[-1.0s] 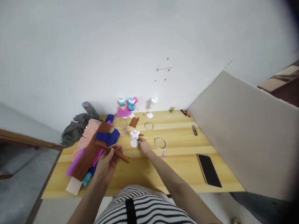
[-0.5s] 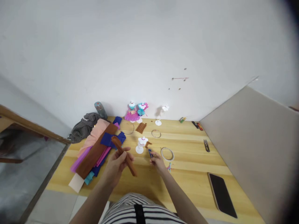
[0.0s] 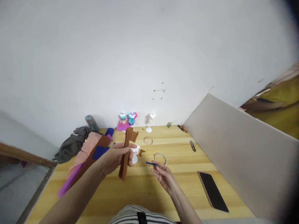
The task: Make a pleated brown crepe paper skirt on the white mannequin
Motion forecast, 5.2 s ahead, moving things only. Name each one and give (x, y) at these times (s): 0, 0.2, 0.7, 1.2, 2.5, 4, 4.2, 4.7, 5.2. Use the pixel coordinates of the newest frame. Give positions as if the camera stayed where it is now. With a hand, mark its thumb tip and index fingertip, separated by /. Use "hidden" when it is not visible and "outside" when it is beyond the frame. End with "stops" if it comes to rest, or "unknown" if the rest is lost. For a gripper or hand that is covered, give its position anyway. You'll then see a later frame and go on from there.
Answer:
pleated brown crepe paper: (126, 154) (125, 151) (124, 146) (129, 138) (130, 136) (133, 140) (133, 140) (135, 142) (138, 141)
blue-handled snips: (152, 164) (158, 166) (161, 138) (154, 134) (149, 139) (151, 142) (152, 143) (155, 146) (154, 145)
left hand: (132, 148)/(135, 148) (132, 147)/(135, 146) (129, 143)/(132, 147) (129, 142)/(124, 147) (126, 143)/(121, 144) (128, 143)/(123, 148) (129, 144)/(125, 150) (131, 146)/(127, 151) (135, 148)/(130, 152)
right hand: (156, 167)/(153, 164) (159, 161)/(156, 164) (167, 141)/(158, 140) (157, 135)/(152, 134) (150, 137)/(161, 144) (151, 141)/(157, 148) (151, 142)/(156, 149) (155, 144)/(158, 151) (153, 145)/(161, 154)

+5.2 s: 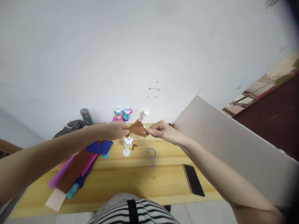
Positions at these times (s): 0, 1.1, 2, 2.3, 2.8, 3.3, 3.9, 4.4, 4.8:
narrow brown crepe paper offcut: hidden hidden (141, 134) (142, 135) (143, 136) (141, 137) (138, 137) (139, 139) (134, 150)
left hand: (129, 134)/(125, 138) (130, 135)/(131, 138) (129, 133)/(126, 135) (130, 133)/(127, 135) (131, 135)/(128, 135) unknown
right hand: (145, 130)/(152, 139) (147, 131)/(148, 139) (149, 131)/(152, 138) (148, 131)/(155, 138) (144, 131)/(156, 137) (144, 131)/(157, 136) (143, 131)/(146, 139) (143, 133)/(147, 140) (147, 138)/(149, 144)

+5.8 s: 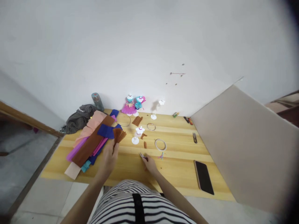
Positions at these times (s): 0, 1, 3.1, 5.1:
pleated brown crepe paper: (116, 139) (107, 162) hidden (139, 164)
small white mannequin on stand: (138, 134) hidden (135, 142) (141, 150)
left hand: (119, 143)/(121, 142) (109, 156)/(110, 158) unknown

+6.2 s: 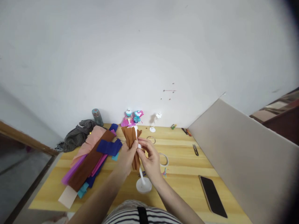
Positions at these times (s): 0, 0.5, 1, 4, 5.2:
pleated brown crepe paper: (132, 145) (136, 148) (141, 149) (149, 145) (144, 146)
small white mannequin on stand: (140, 153) (143, 155) (145, 151) (151, 151) (147, 148)
left hand: (138, 140)/(139, 138) (135, 140)/(140, 134) (138, 141)/(142, 139) (140, 146)/(143, 143) (136, 146)/(139, 146)
right hand: (138, 147)/(136, 143) (142, 148)/(141, 145) (145, 148)/(145, 149) (153, 148)/(153, 141) (147, 149)/(148, 143)

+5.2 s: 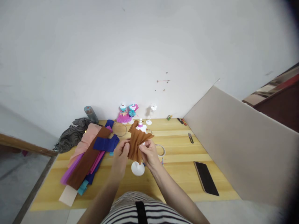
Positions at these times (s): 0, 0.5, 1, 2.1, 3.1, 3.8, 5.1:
pleated brown crepe paper: (137, 142) (135, 143) (134, 143) (131, 141) (132, 140) (131, 140) (133, 144)
small white mannequin on stand: (140, 144) (139, 144) (138, 145) (135, 148) stops
left hand: (129, 143)/(133, 142) (132, 145)/(133, 144) (127, 144)/(130, 141) (128, 144)/(126, 138) (130, 144)/(132, 139) (128, 143)/(130, 139) (129, 148)/(131, 144)
right hand: (140, 145)/(141, 138) (139, 146)/(139, 139) (137, 145)/(140, 138) (135, 143)/(134, 136) (136, 142)/(132, 137) (135, 140)/(130, 136) (135, 147)/(132, 142)

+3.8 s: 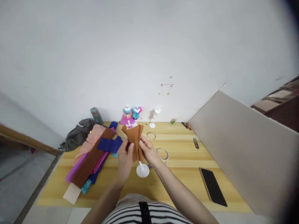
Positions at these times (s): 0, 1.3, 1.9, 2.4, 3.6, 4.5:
small white mannequin on stand: (137, 146) (137, 148) (137, 152) stops
left hand: (132, 143)/(134, 139) (133, 148)/(135, 145) (133, 147)/(136, 144) (132, 147)/(136, 148) (133, 150)/(135, 145) (133, 148)/(133, 145)
right hand: (139, 141)/(135, 136) (139, 147)/(136, 143) (139, 146)/(135, 140) (136, 147)/(134, 139) (137, 147)/(134, 139) (137, 146)/(136, 143)

